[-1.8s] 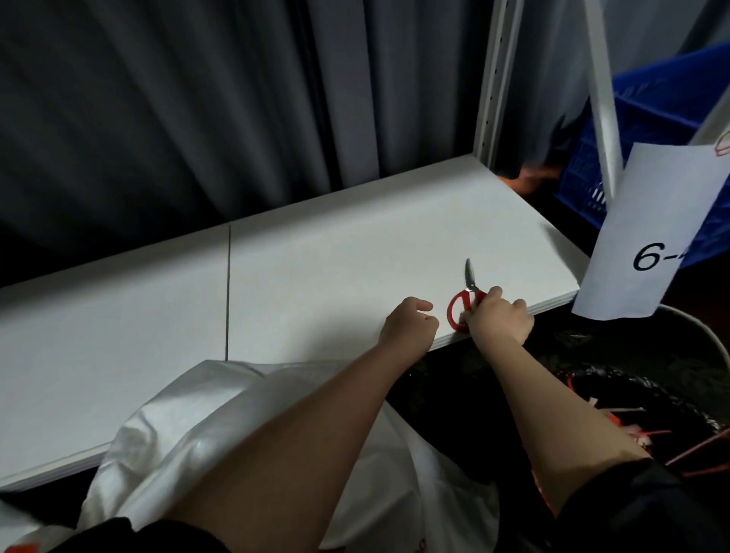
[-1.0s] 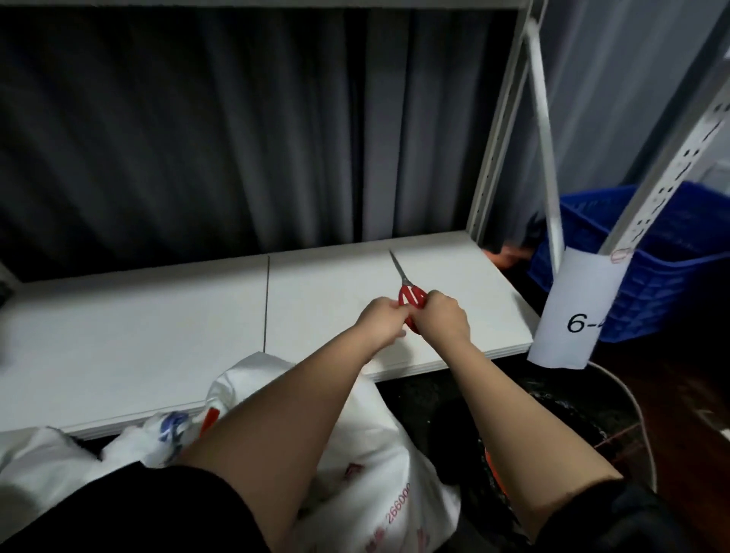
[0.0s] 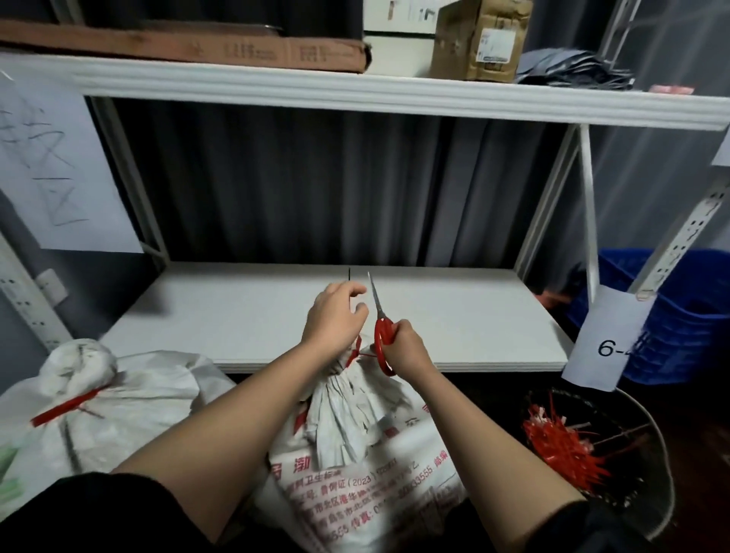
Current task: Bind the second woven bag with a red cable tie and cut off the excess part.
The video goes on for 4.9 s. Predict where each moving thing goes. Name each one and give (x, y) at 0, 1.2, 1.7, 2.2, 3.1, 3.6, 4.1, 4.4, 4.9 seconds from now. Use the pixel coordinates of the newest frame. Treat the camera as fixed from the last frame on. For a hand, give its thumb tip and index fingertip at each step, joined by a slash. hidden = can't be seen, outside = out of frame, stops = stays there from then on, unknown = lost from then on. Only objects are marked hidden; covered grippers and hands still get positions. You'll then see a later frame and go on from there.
red-handled scissors: (382, 322) (359, 322) (376, 353) (356, 361) (343, 378) (342, 379) (340, 382) (337, 387) (338, 396)
thin red cable tie tail: hidden (319, 331) (319, 331) (319, 331) (319, 331) (319, 331) (319, 331) (319, 331) (336, 344)
left hand: (361, 301)/(364, 287) (325, 357)/(317, 347) (316, 350)/(309, 351) (317, 352)/(312, 351) (315, 360)/(318, 358) (316, 359)/(318, 357) (318, 356)/(317, 353) (320, 361)/(316, 355) (337, 356)/(333, 348)
right hand: (378, 339)/(387, 335) (346, 339)/(358, 334) (362, 359)/(381, 355) (345, 366)/(366, 359) (337, 382)/(353, 378) (335, 381)/(353, 382) (335, 382)/(347, 388) (333, 387)/(338, 385) (331, 388)/(339, 384)

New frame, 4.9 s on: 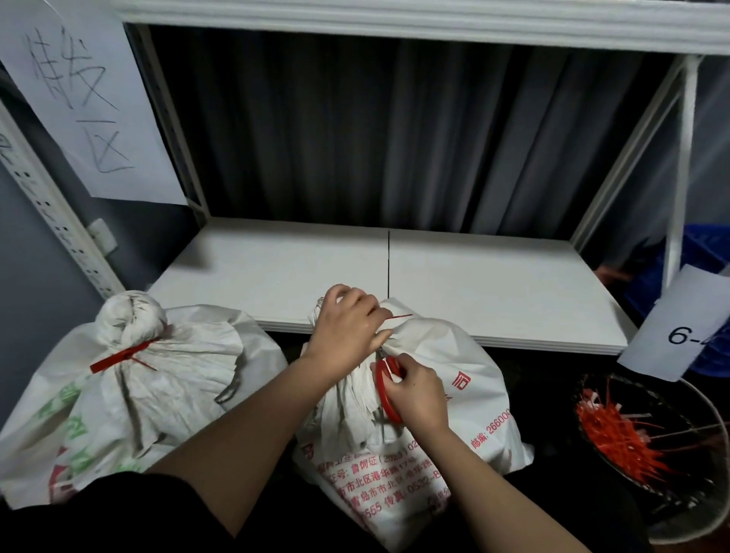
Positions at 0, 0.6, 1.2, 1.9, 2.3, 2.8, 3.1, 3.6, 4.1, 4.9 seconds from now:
red-handled scissors: (384, 367) (380, 365) (379, 361) (384, 357) (413, 339) (420, 315) (402, 298) (288, 291) (198, 335) (175, 365)
thin red cable tie tail: (399, 317) (394, 309) (382, 303) (361, 279) (365, 272) (342, 267) (317, 271) hidden hidden hidden
thin red cable tie tail: (145, 364) (145, 364) (145, 364) (145, 364) (145, 364) (145, 364) (145, 364) (145, 364) (145, 364) (115, 382)
left hand: (386, 325)/(382, 317) (384, 314)/(377, 319) (374, 306)/(369, 311) (362, 278)/(364, 284) (364, 278)/(366, 284) (342, 280)/(350, 275) (323, 288)/(331, 277) (195, 291)/(221, 295) (116, 358)/(132, 362) (124, 380)/(125, 385)
right hand: (379, 358)/(386, 354) (373, 361)/(385, 364) (370, 356)/(392, 361) (371, 358)/(397, 366) (407, 337)/(415, 355) (395, 316)/(421, 329) (391, 298)/(407, 309) (275, 292)/(297, 309) (184, 339)/(208, 354) (147, 386)/(194, 389)

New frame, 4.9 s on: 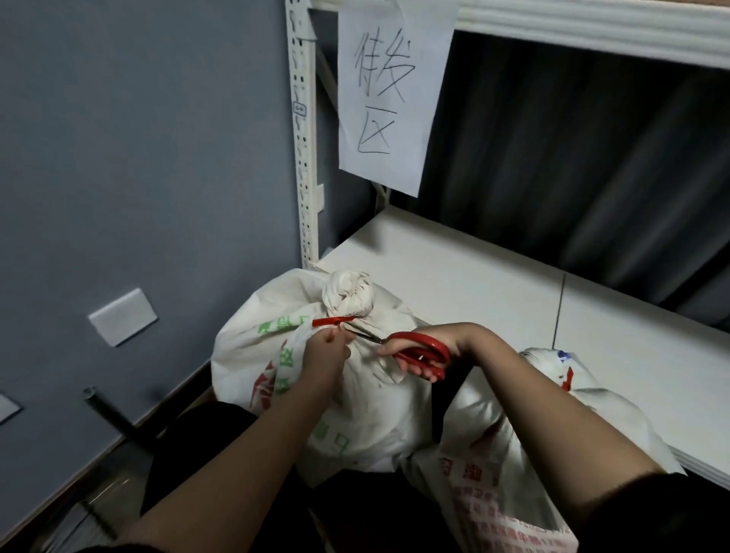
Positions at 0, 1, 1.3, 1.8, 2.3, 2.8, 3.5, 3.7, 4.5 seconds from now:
red-handled scissors: (394, 343) (372, 338) (366, 335) (359, 333) (359, 334) (350, 329) (373, 340) (391, 339) (585, 290)
thin red cable tie tail: (344, 335) (326, 339) (323, 341) (322, 340) (320, 338) (323, 336) hidden hidden hidden
left hand: (345, 335)/(352, 342) (327, 343)/(336, 343) (327, 346)/(330, 348) (317, 344)/(332, 346) (312, 344)/(328, 344) (321, 340)/(332, 343) (332, 357)/(334, 360) (346, 360)/(356, 358) (525, 284)/(520, 298)
right hand: (370, 352)/(401, 371) (373, 364)/(369, 365) (354, 353)/(373, 355) (342, 352)/(371, 349) (349, 347)/(367, 349) (336, 348)/(360, 352) (359, 359)/(385, 354) (367, 355)/(395, 351) (574, 311)/(589, 319)

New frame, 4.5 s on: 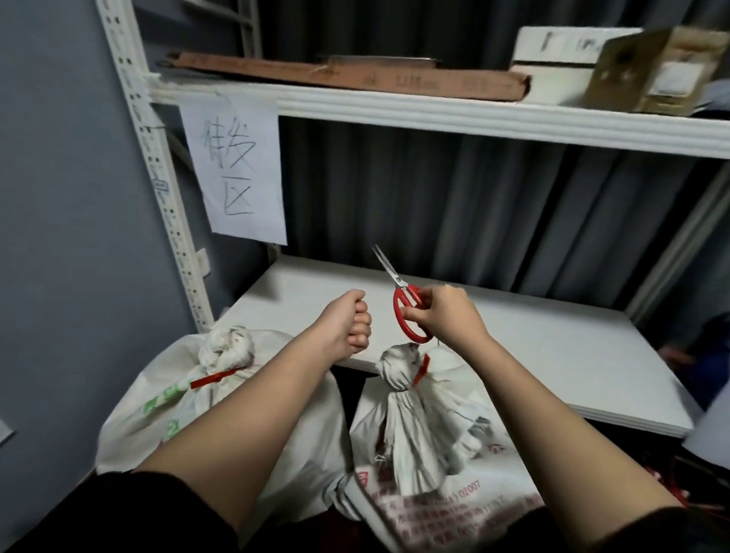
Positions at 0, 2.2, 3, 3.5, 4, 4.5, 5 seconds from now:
red-handled scissors: (404, 291) outside (639, 359) (601, 366) (588, 385) (591, 381) (598, 373)
left hand: (364, 297)/(356, 308) (716, 465)/(725, 471) (624, 384)/(623, 376) (586, 373)/(587, 371) (583, 399)/(578, 398) (590, 401)/(592, 400) (582, 367)/(586, 367)
right hand: (399, 308)/(413, 312) outside (650, 363)/(659, 385) (624, 386)/(611, 388) (610, 400)/(601, 395) (604, 405)/(599, 404) (609, 379)/(606, 381)

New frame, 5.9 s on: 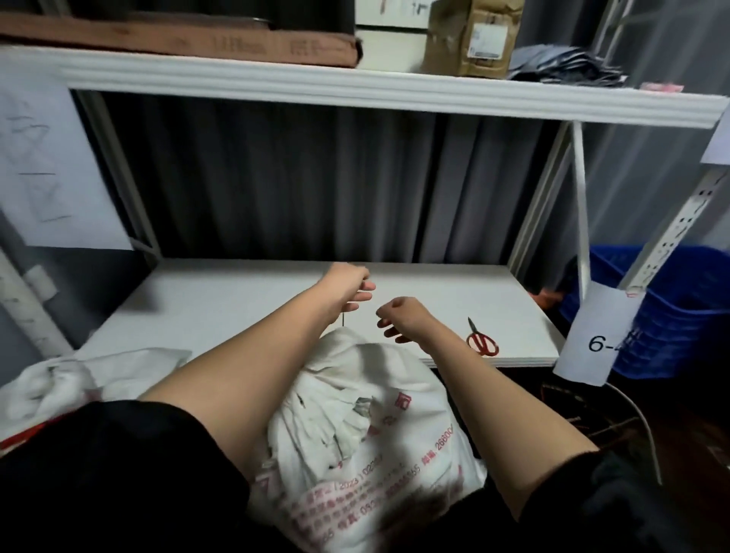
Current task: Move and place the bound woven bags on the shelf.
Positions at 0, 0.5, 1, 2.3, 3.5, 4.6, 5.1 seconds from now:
white woven bag with red print: (371, 445) (356, 449) (370, 448) (350, 327) (223, 247) (216, 285) (183, 273)
left hand: (364, 272)/(370, 273) (235, 344)/(238, 333) (279, 424)/(275, 397) (276, 369)/(274, 363) (157, 234)/(161, 231) (189, 287)/(173, 323) (145, 266)/(121, 284)
right hand: (379, 312)/(377, 317) (282, 394)/(311, 349) (278, 432)/(316, 362) (332, 205)/(342, 191) (199, 175)/(206, 157) (214, 251)/(258, 252) (165, 248)/(173, 251)

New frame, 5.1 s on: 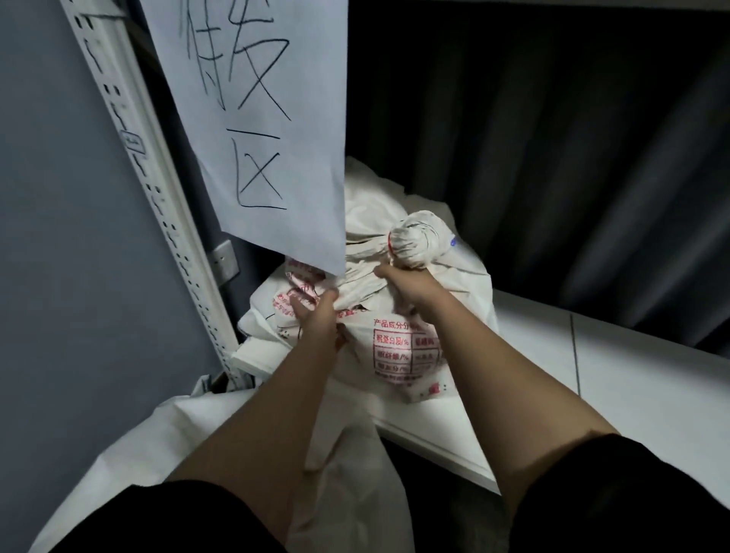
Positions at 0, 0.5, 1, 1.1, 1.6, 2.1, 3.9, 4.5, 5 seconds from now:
white woven bag with red print: (376, 296) (375, 289) (355, 279) (353, 278) (318, 263) stops
white woven bag with green print: (245, 462) (245, 462) (245, 462) (245, 462) (245, 462) outside outside (668, 425) (597, 366)
left hand: (341, 287)/(305, 295) (338, 298)/(303, 277) (336, 289)/(320, 283) (339, 287)/(315, 287) (327, 349)/(330, 368) (42, 531)/(78, 469) outside (650, 458)/(692, 510) (665, 423)/(693, 432)
right hand: (375, 269)/(384, 276) (421, 314)/(456, 303) (403, 312)/(422, 293) (408, 311)/(432, 289) (418, 365)/(416, 369) outside/(264, 510) unknown

